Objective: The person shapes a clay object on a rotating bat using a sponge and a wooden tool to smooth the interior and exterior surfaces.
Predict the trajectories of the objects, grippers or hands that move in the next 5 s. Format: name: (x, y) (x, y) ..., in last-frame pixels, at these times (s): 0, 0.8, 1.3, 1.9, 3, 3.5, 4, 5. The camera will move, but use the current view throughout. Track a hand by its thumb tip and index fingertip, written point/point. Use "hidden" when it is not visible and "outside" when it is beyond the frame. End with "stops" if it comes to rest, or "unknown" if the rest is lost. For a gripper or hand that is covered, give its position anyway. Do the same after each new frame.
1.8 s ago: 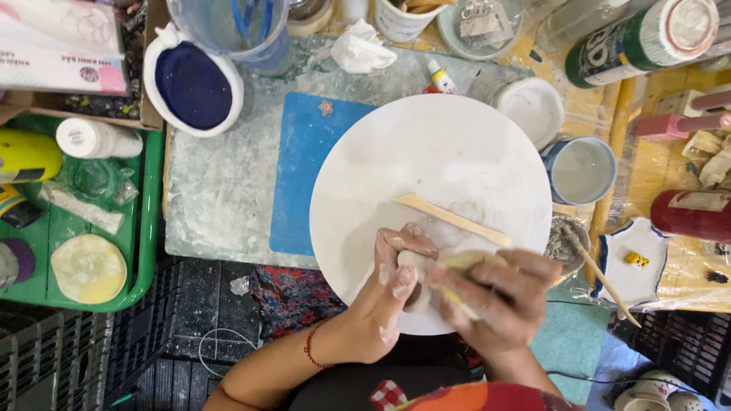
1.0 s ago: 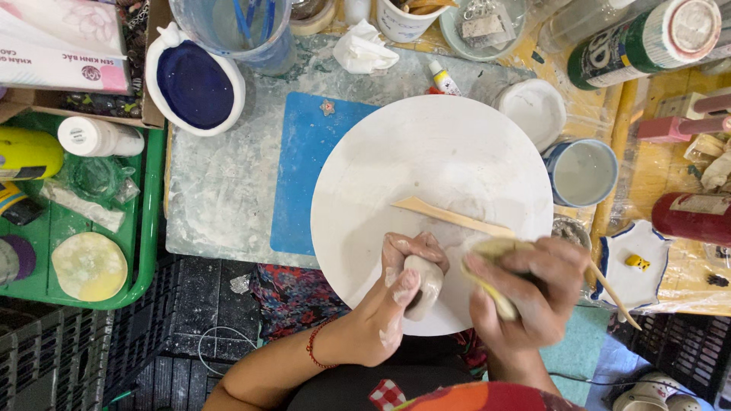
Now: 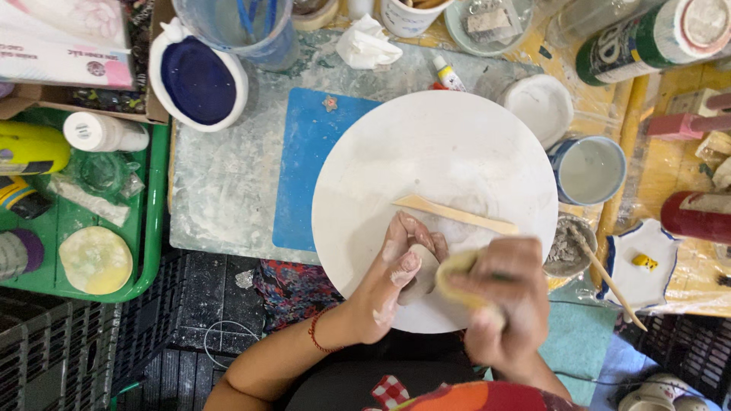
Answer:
small grey clay cup: (419, 274) (394, 266) (382, 275) (400, 289) (397, 292) (371, 276) (390, 281) (396, 302)
yellow-green round sponge: (464, 280) (457, 286) (444, 281) (432, 293) (428, 298) (500, 218) (420, 307) (437, 275)
left hand: (412, 252)/(428, 250) (400, 239)/(415, 252) (364, 246)/(389, 257) (394, 263)/(413, 261) (389, 283)/(401, 263) (380, 290)/(375, 247) (379, 299)/(404, 240) (378, 347)/(400, 241)
right hand: (457, 300)/(455, 282) (430, 299)/(450, 284) (418, 285)/(425, 271) (400, 317)/(420, 312) (397, 328)/(415, 322) (482, 217)/(498, 194) (387, 340)/(411, 323) (403, 286)/(438, 287)

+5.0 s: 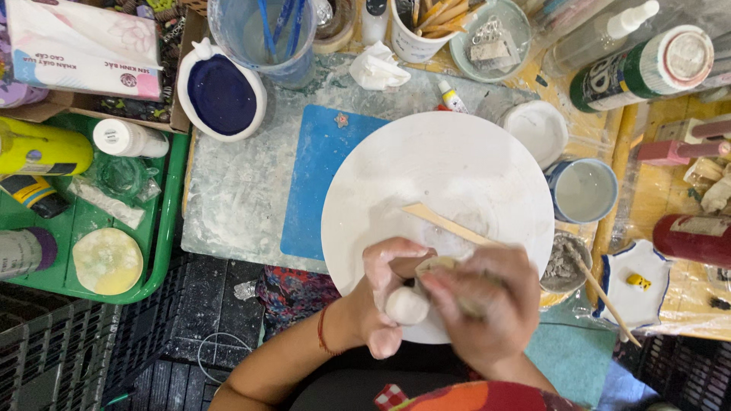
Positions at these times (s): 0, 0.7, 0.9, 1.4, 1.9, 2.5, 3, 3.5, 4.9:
small grey clay cup: (407, 304) (417, 284) (415, 294) (410, 292) (407, 272) (420, 280) (430, 278) (434, 313) (419, 274)
yellow-green round sponge: (445, 280) (435, 311) (477, 269) (481, 275) (479, 299) (445, 306) (451, 295) (458, 279) (496, 284)
left hand: (390, 345)/(411, 247) (376, 297)/(431, 241) (388, 300)/(427, 242) (433, 296)/(419, 241) (374, 213)/(409, 250) (424, 246)/(421, 254) (436, 251)/(438, 256) (437, 253)/(447, 260) (452, 301)/(437, 260)
right hand: (413, 290)/(447, 290) (402, 320)/(422, 315) (429, 276)/(451, 274) (453, 265)/(476, 264) (460, 305)/(476, 291) (411, 344)/(417, 320) (420, 334)/(424, 305) (426, 318)/(436, 291) (464, 297)/(478, 277)

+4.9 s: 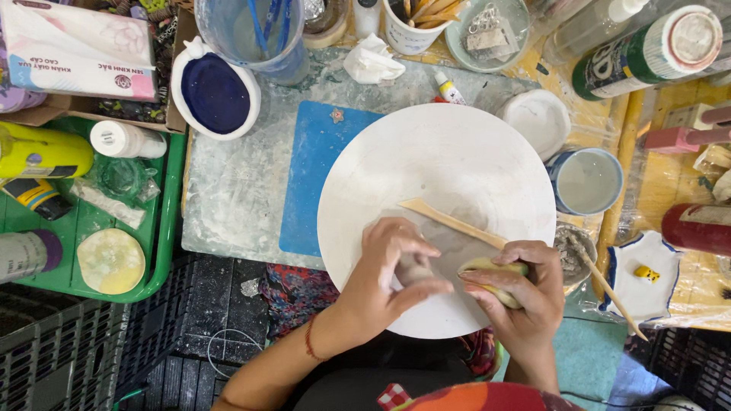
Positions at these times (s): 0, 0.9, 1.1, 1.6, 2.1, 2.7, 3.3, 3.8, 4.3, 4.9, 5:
small grey clay cup: (415, 269) (393, 271) (391, 271) (389, 268) (392, 272) (398, 271) (414, 271) (414, 270) (409, 270) (409, 263) (407, 260)
yellow-green round sponge: (495, 279) (416, 261) (411, 266) (408, 265) (401, 269) (424, 255) (436, 270) (442, 268) (438, 268) (433, 267) (430, 261)
left hand: (449, 297)/(433, 255) (400, 295)/(401, 224) (397, 296)/(400, 226) (399, 289)/(396, 228) (406, 290)/(395, 231) (415, 291)/(395, 241) (426, 291)/(404, 227) (427, 290)/(405, 229) (421, 294)/(408, 234) (403, 288)/(408, 233) (400, 288)/(407, 227)
right hand: (462, 292)/(476, 271) (407, 284)/(404, 259) (409, 299)/(399, 271) (420, 286)/(403, 255) (423, 292)/(400, 260) (417, 278)/(412, 245) (428, 278)/(422, 252) (434, 275)/(438, 249) (434, 286)/(422, 258) (445, 290)/(432, 262) (450, 281)/(437, 249)

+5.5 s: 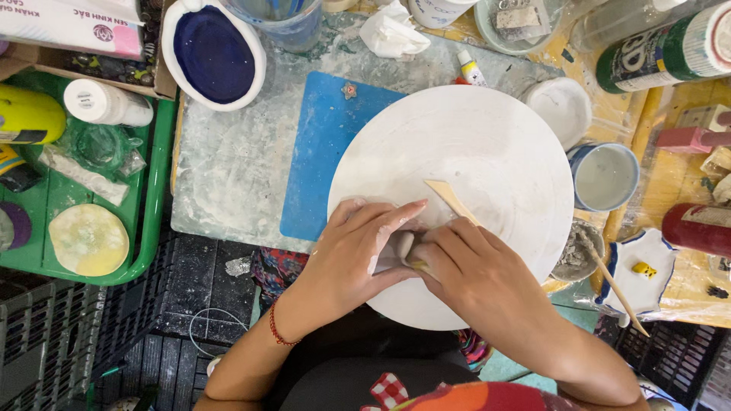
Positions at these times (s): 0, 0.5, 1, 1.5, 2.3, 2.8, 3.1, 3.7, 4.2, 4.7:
small grey clay cup: (410, 248) (422, 239) (417, 236) (423, 238) (434, 241) (430, 238) (426, 239) (428, 241) (433, 241) (426, 235)
yellow-green round sponge: (420, 263) (464, 257) (431, 253) (460, 257) (511, 265) (467, 276) (466, 243) (469, 246) (471, 284) (448, 281)
left hand: (415, 281)/(423, 200) (431, 279)/(406, 185) (419, 266)/(421, 189) (425, 264)/(428, 196) (439, 264)/(441, 206) (427, 265)/(436, 208) (427, 265)/(431, 208) (433, 265)/(431, 211) (413, 270)/(445, 213) (407, 257)/(434, 210)
right hand: (435, 281)/(423, 255) (448, 265)/(462, 230) (426, 265)/(424, 240) (462, 274)/(449, 249) (489, 260)/(495, 241) (447, 275)/(453, 256) (452, 241)/(457, 221) (450, 240)/(460, 223) (445, 283)/(456, 260) (429, 272)/(444, 255)

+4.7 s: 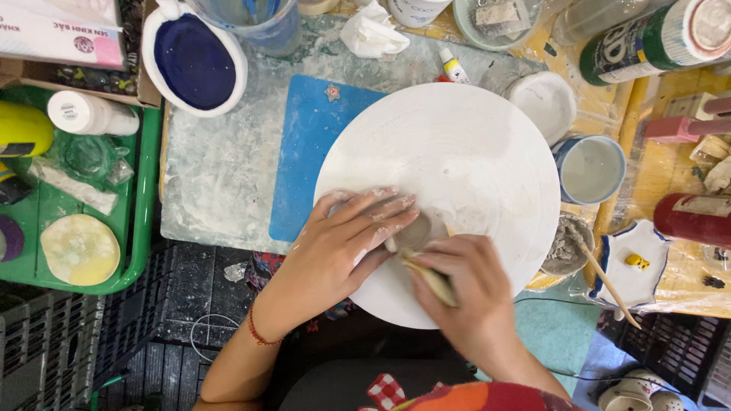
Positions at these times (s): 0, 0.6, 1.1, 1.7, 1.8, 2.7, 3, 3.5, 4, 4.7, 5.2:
small grey clay cup: (410, 234) (408, 233) (409, 232) (411, 235) (408, 233) (412, 242) (413, 239) (416, 237) (424, 239) (427, 242) (425, 249)
yellow-green round sponge: (434, 280) (435, 268) (452, 233) (432, 261) (431, 259) (452, 252) (451, 257) (456, 247) (529, 271) (436, 282) (464, 285)
left hand: (392, 258)/(417, 209) (390, 256)/(408, 213) (389, 259)/(409, 208) (399, 263)/(405, 200) (397, 263)/(402, 198) (407, 273)/(418, 196) (406, 268)/(416, 189) (414, 263)/(425, 188) (423, 276)/(415, 187) (397, 242)/(451, 226) (394, 246)/(446, 229)
right hand: (417, 272)/(429, 254) (415, 264)/(427, 250) (433, 222)/(447, 210) (415, 256)/(426, 237) (412, 254)/(424, 230) (432, 246)/(439, 228) (434, 256)/(439, 237) (433, 235)/(451, 219) (523, 255)/(544, 247) (421, 273)/(436, 265) (440, 260)/(461, 259)

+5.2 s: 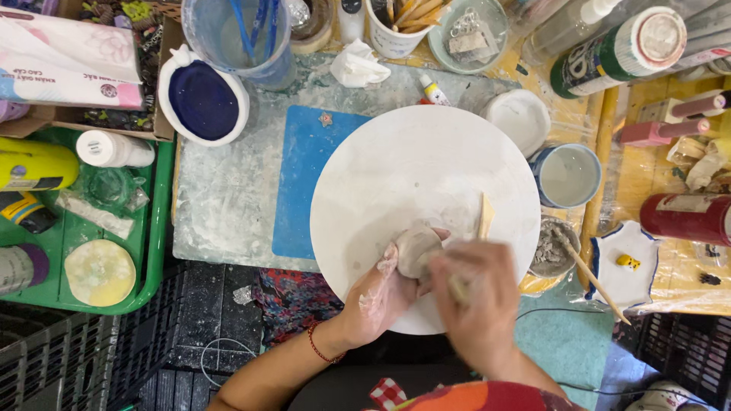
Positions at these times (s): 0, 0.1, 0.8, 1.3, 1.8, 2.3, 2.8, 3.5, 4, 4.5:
small grey clay cup: (418, 251) (417, 257) (395, 241) (409, 248) (413, 262) (397, 194) (419, 218) (419, 218) (414, 221) (414, 222)
yellow-green round sponge: (455, 283) (492, 256) (425, 249) (488, 236) (492, 217) (487, 176) (483, 176) (485, 172) (520, 153) (539, 138)
left hand: (388, 249)/(438, 233) (384, 250)/(437, 235) (381, 255)/(424, 233) (380, 251)/(422, 226) (422, 313)/(419, 228) (400, 239)/(393, 142) (419, 252)/(419, 155) (421, 250)/(422, 174) (426, 256)/(418, 165) (421, 257)/(419, 167)
right hand: (433, 262)/(450, 258) (470, 234)/(489, 230) (399, 289)/(405, 269) (471, 260)/(461, 251) (479, 247)/(469, 235) (470, 201)/(470, 175) (456, 203)/(475, 165) (464, 199)/(474, 171) (505, 189)/(510, 176) (531, 180)/(522, 169)

